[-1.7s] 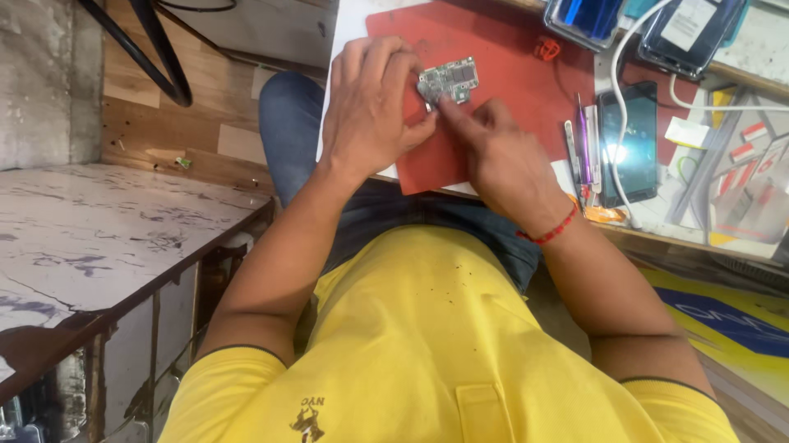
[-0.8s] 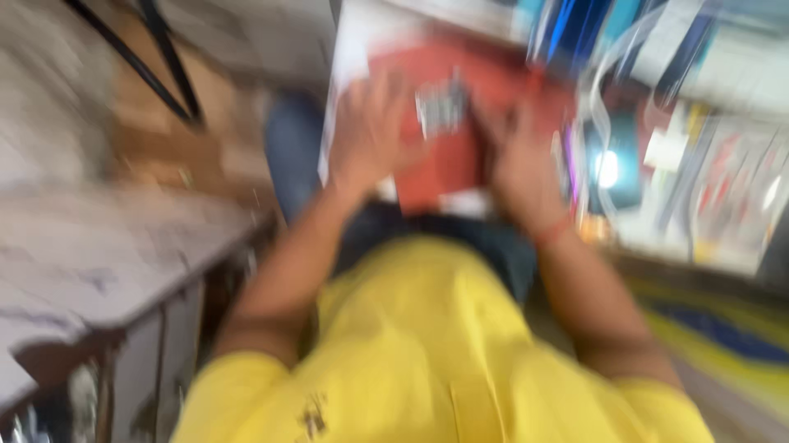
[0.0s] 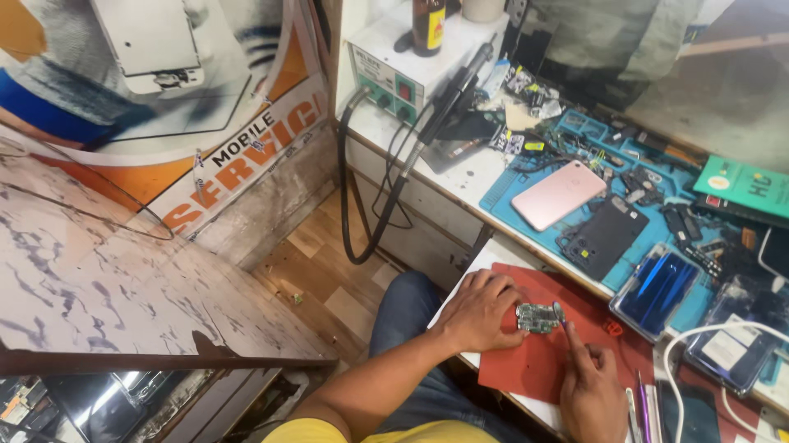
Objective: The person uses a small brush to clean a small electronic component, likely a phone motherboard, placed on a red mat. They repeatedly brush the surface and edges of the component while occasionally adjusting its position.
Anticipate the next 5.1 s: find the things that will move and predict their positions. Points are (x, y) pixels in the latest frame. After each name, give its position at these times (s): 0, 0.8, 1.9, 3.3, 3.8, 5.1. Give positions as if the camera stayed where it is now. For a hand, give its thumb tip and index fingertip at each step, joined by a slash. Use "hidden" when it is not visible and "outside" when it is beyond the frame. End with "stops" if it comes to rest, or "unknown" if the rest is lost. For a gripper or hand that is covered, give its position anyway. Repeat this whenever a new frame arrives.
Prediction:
small purple cleaning brush: (565, 324) (553, 324) (538, 328) (537, 333) (548, 331) (536, 328)
right hand: (570, 359)/(569, 326) (566, 365)/(558, 326) (563, 366)/(545, 326) (563, 369)/(548, 332) (570, 365)/(553, 326) (563, 367)/(546, 326)

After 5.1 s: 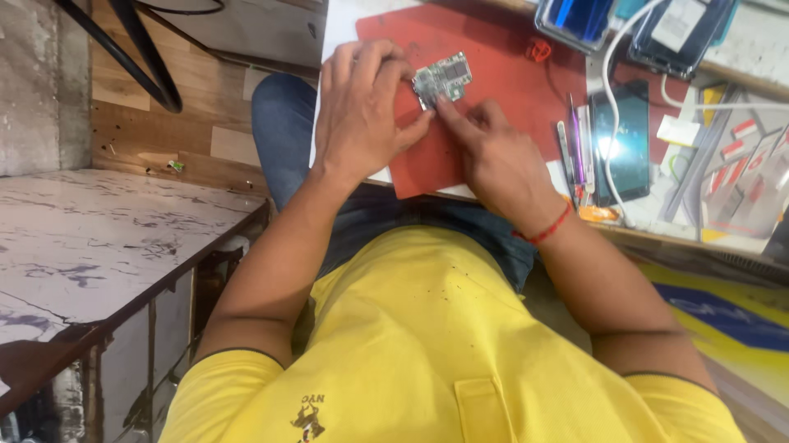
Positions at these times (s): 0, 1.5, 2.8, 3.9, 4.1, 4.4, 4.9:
small green circuit board: (441, 80) (444, 85) (415, 80) stops
small purple cleaning brush: (440, 101) (439, 101) (455, 63) (468, 98) (447, 75) (446, 70) (442, 81)
left hand: (427, 115)/(407, 76) (425, 117)/(411, 69) outside unknown
right hand: (482, 136)/(452, 93) (477, 129)/(443, 91) (471, 107)/(461, 62) (475, 116)/(463, 72) (462, 110)/(452, 70) (463, 114)/(451, 72) (460, 125)/(440, 84)

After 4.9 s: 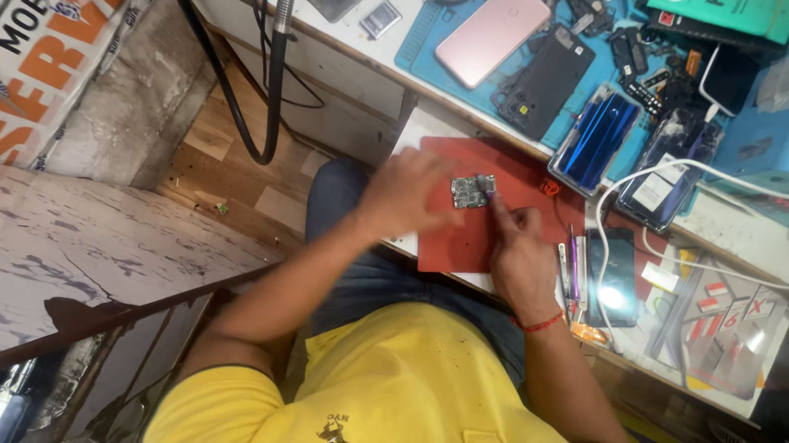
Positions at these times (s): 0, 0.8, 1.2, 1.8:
small purple cleaning brush: (494, 197) (484, 204) (490, 203) (475, 208)
left hand: (445, 200)/(441, 160) (462, 221)/(459, 182) (462, 215)/(456, 176) (459, 212)/(451, 181)

